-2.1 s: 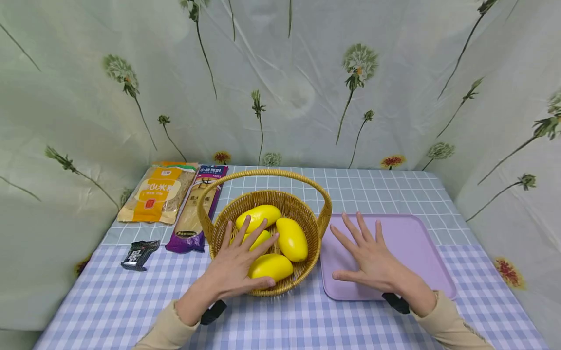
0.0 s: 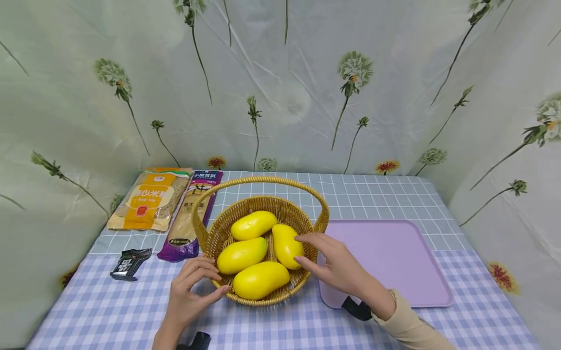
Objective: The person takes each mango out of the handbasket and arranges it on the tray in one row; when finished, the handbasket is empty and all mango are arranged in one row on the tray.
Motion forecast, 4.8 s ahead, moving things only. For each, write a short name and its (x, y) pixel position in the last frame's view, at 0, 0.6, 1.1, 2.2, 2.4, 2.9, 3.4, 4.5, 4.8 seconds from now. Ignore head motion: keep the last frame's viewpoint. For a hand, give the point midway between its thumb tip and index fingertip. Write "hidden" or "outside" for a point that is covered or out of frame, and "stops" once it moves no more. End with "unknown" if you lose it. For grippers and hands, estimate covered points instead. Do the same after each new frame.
yellow mango: (288, 246) (285, 245) (283, 245) (281, 246) (280, 244) (279, 242) (281, 241) (326, 251) (343, 250)
right hand: (293, 251) (275, 238) (273, 234) (273, 236) (273, 235) (271, 235) (273, 235) (329, 252) (346, 247)

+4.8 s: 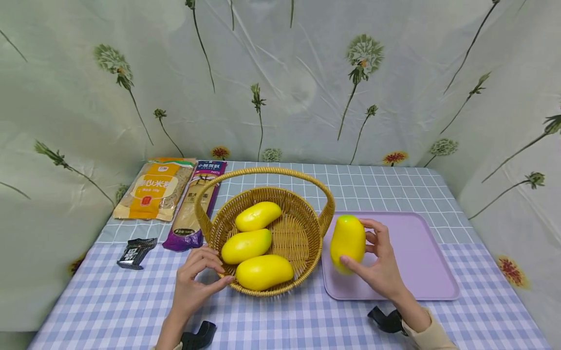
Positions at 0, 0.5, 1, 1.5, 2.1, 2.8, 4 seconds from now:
right hand: (351, 241) (348, 233) (341, 239) (340, 238) (348, 234) (314, 246) (261, 266)

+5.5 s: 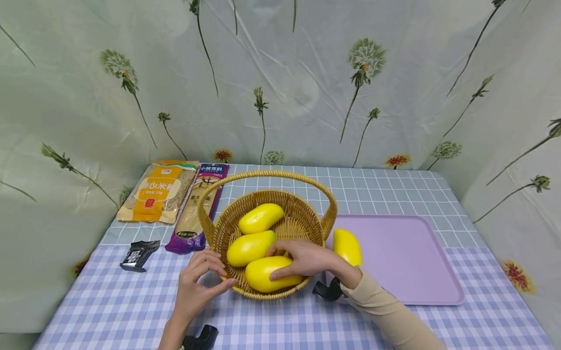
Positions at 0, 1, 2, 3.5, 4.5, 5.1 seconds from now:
yellow mango: (273, 274) (285, 255) (347, 246) (376, 248) stops
right hand: (266, 269) (283, 254) (351, 243) (380, 241) (380, 244) (359, 239)

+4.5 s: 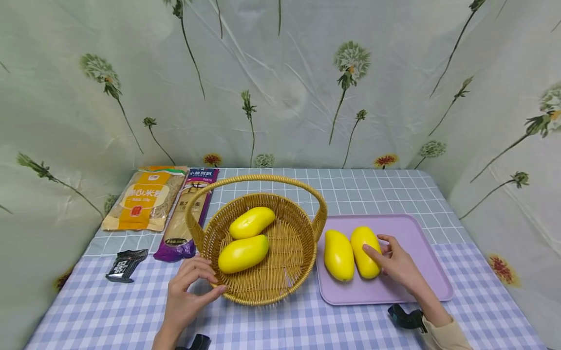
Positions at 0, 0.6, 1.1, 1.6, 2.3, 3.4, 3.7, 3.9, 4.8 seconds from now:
yellow mango: (244, 254) (244, 254) (244, 254) (244, 254) (242, 254) (257, 255) (262, 254) (264, 249) (272, 248)
right hand: (371, 244) (350, 240) (292, 247) (247, 248) (234, 251) (250, 254) (253, 252) (255, 247) (266, 247)

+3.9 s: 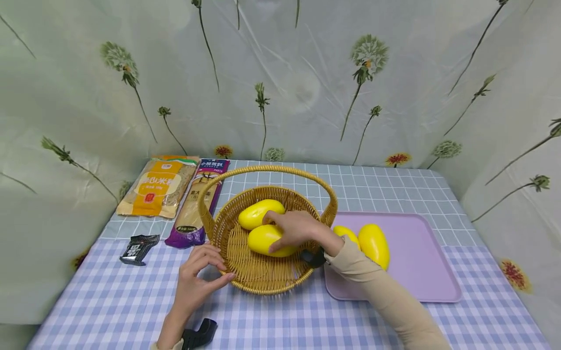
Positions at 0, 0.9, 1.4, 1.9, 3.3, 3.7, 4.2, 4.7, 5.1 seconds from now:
yellow mango: (272, 241) (281, 240) (304, 244) (362, 231) (406, 242) (403, 247) stops
right hand: (263, 239) (275, 239) (306, 244) (364, 228) (410, 234) (406, 239) (409, 237) (383, 228) (328, 234)

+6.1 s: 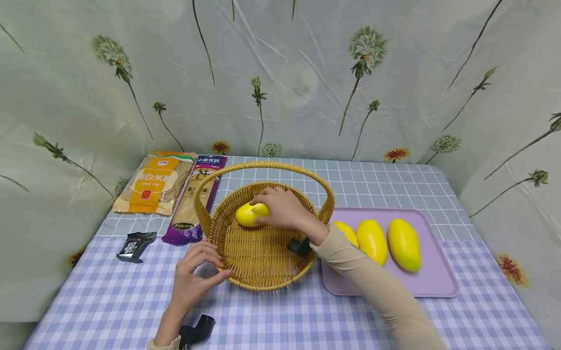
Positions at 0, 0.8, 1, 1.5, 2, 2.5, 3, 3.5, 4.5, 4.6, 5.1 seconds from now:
yellow mango: (256, 213) (255, 215) (256, 215) (260, 220) (266, 226) (267, 225) (266, 216) (272, 219) (342, 230) (355, 227) (420, 214)
right hand: (249, 214) (248, 213) (249, 214) (253, 219) (256, 224) (257, 222) (258, 211) (265, 217) (343, 225) (358, 221) (426, 205)

